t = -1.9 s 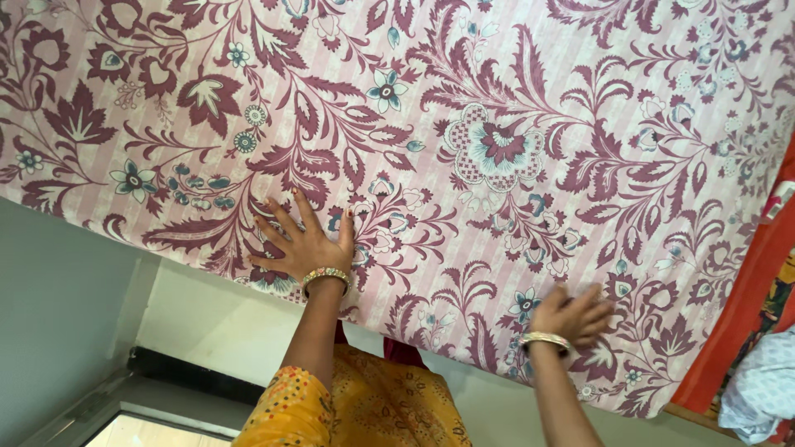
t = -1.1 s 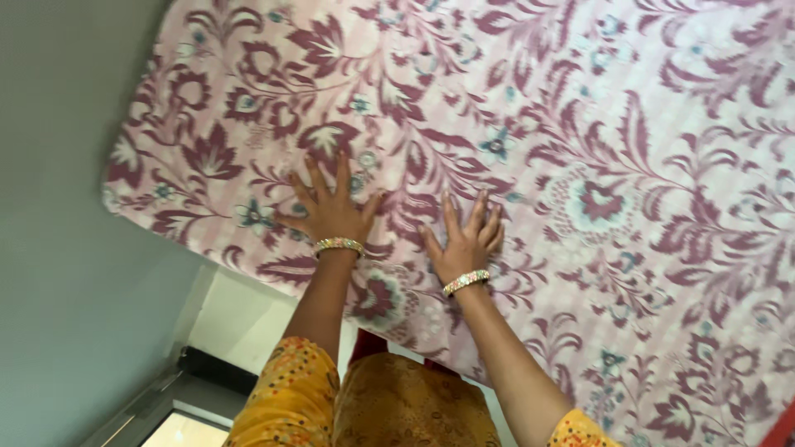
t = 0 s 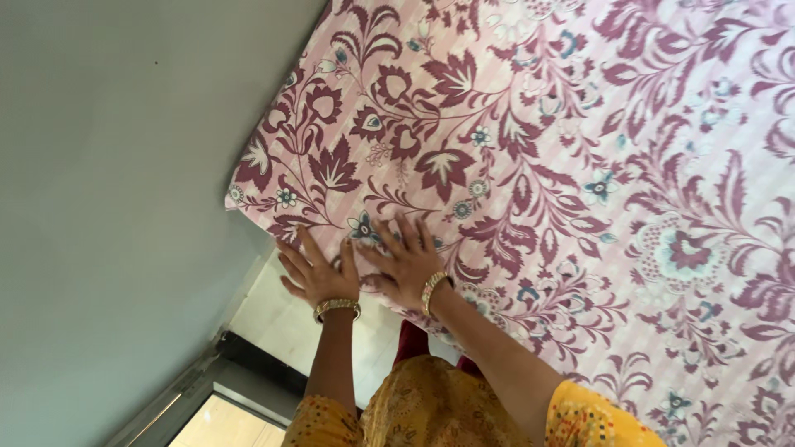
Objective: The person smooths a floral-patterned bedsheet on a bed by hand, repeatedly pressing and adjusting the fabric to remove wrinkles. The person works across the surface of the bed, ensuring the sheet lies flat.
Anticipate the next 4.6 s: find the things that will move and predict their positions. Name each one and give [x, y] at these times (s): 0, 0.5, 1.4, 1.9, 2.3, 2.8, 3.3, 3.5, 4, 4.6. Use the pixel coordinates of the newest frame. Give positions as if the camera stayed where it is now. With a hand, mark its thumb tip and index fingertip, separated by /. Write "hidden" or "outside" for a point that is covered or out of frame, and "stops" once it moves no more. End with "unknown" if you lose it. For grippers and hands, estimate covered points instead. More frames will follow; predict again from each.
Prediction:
pink floral bedsheet: [547, 180] [688, 157] outside stops
left hand: [348, 240]/[298, 224] [437, 300]/[403, 284] unknown
right hand: [367, 282]/[357, 242] [445, 374]/[421, 343] unknown

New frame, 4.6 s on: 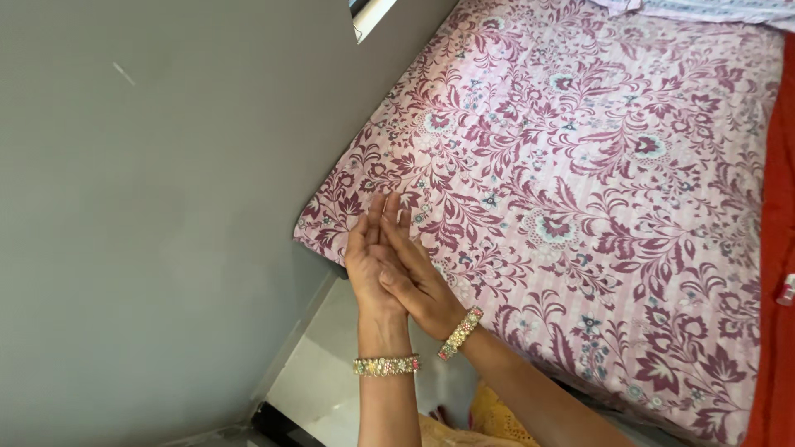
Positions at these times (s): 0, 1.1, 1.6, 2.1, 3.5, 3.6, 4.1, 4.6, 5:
pink floral bedsheet: [565, 186] [477, 184] [489, 183] [503, 177] [521, 191] [521, 191] [496, 189] [488, 198] [482, 198]
left hand: [359, 221]/[380, 198] [377, 217]/[376, 220] [315, 294]/[317, 297] [321, 263]/[325, 264] [274, 202]/[308, 184] [291, 195]/[296, 188] [388, 224]/[346, 214] [402, 267]/[362, 248] [394, 261]/[337, 267]
right hand: [384, 273]/[385, 222] [413, 212]/[421, 188] [368, 282]/[369, 257] [329, 257]/[327, 269] [327, 212]/[328, 188] [338, 223]/[345, 197] [415, 245]/[425, 216] [427, 258]/[453, 226] [400, 288]/[409, 251]

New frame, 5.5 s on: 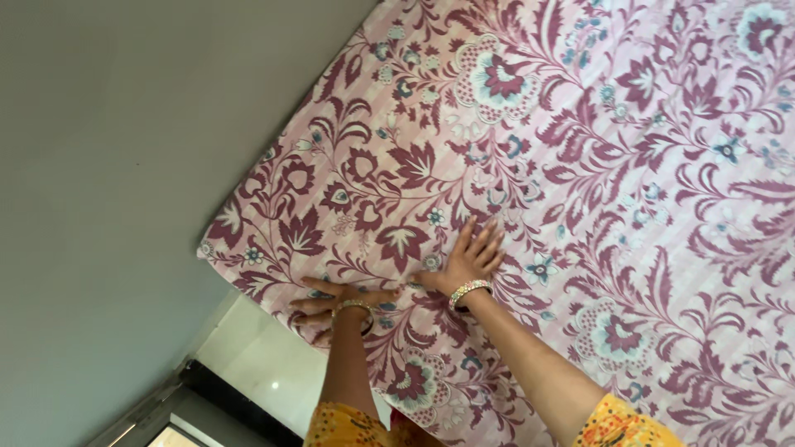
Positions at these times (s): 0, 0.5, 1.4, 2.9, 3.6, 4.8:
pink floral bedsheet: [534, 211] [514, 211] [513, 240] [513, 300] [526, 313] [490, 275]
left hand: [399, 288]/[297, 283] [407, 286]/[340, 283] [402, 282]/[376, 283] [411, 309]/[333, 290] [402, 309]/[337, 274] [338, 247]/[314, 188]
right hand: [412, 278]/[478, 218] [411, 266]/[478, 214] [410, 287]/[451, 248] [603, 440]/[661, 446] outside/[654, 428] [440, 310]/[480, 281]

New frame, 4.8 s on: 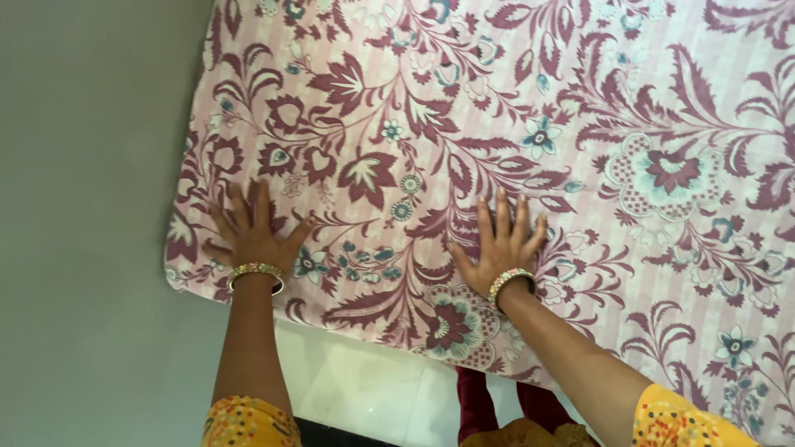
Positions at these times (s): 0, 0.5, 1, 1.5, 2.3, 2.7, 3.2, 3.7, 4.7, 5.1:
pink floral bedsheet: [491, 186] [483, 157] [494, 163] [558, 188] [621, 209] [629, 223] [547, 212] [487, 207] [455, 196] [490, 203]
left hand: [316, 229]/[262, 179] [258, 212]/[166, 190] [258, 255]/[166, 278] [476, 227]/[399, 189] [500, 255]/[417, 216] [510, 255]/[427, 218] [521, 265]/[428, 226] [354, 258]/[258, 234] [340, 267]/[264, 224] [398, 207]/[325, 159]
right hand: [454, 247]/[484, 198] [453, 240]/[483, 194] [452, 241]/[483, 193] [471, 252]/[491, 196] outside outside [619, 286]/[681, 258] [422, 264]/[468, 213] [354, 264]/[379, 198] [363, 302]/[372, 242]

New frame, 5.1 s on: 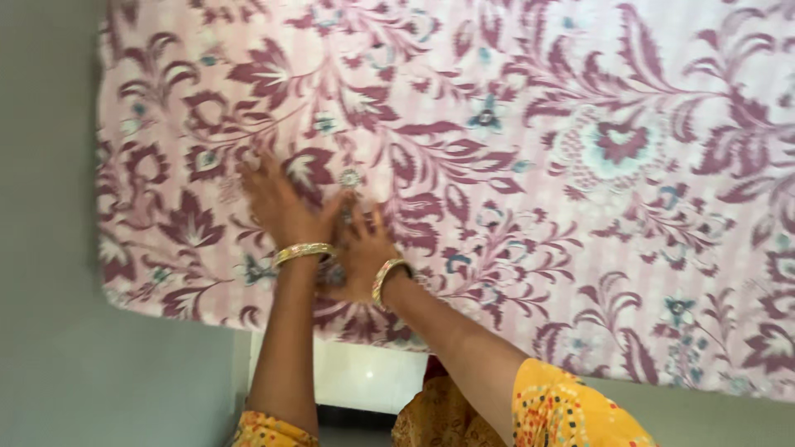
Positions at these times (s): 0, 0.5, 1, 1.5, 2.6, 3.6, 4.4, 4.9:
pink floral bedsheet: [447, 180] [518, 175] [571, 169] [566, 178] [517, 179] [471, 182] [463, 170] [433, 168]
left hand: [349, 193]/[257, 148] [536, 200]/[466, 118] [540, 200]/[457, 140] [651, 304]/[662, 219] [371, 227]/[285, 252] [351, 232]/[294, 259] [348, 239]/[291, 262] [334, 219]/[294, 208]
right hand: [320, 297]/[326, 231] [520, 289]/[517, 253] [753, 208]/outside [732, 230]/[785, 218] [742, 229]/[789, 220] [464, 238]/[487, 204] [531, 137]/[583, 117] [392, 168]/[396, 128]

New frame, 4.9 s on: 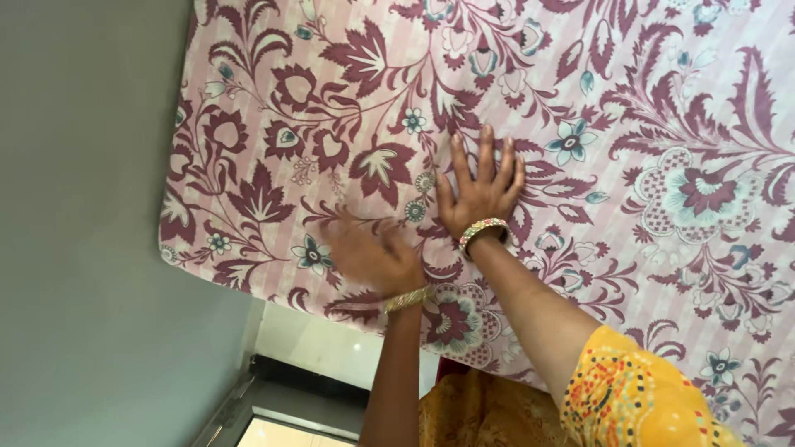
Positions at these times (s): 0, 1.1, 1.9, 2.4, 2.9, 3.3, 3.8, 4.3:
pink floral bedsheet: [491, 186] [436, 178] [464, 208] [543, 199] [656, 194] [674, 194] [651, 204] [558, 204]
left hand: [382, 220]/[345, 204] [174, 210]/[165, 247] [329, 184]/[258, 183] [478, 214]/[419, 136] [478, 208]/[430, 100] [725, 180]/[771, 88] [689, 281]/[710, 236] [618, 339]/[650, 285]
right hand: [444, 176]/[457, 136] [436, 181]/[451, 144] [429, 174]/[445, 135] [476, 281]/[483, 230] outside outside outside/[788, 269] [689, 402]/[706, 314]

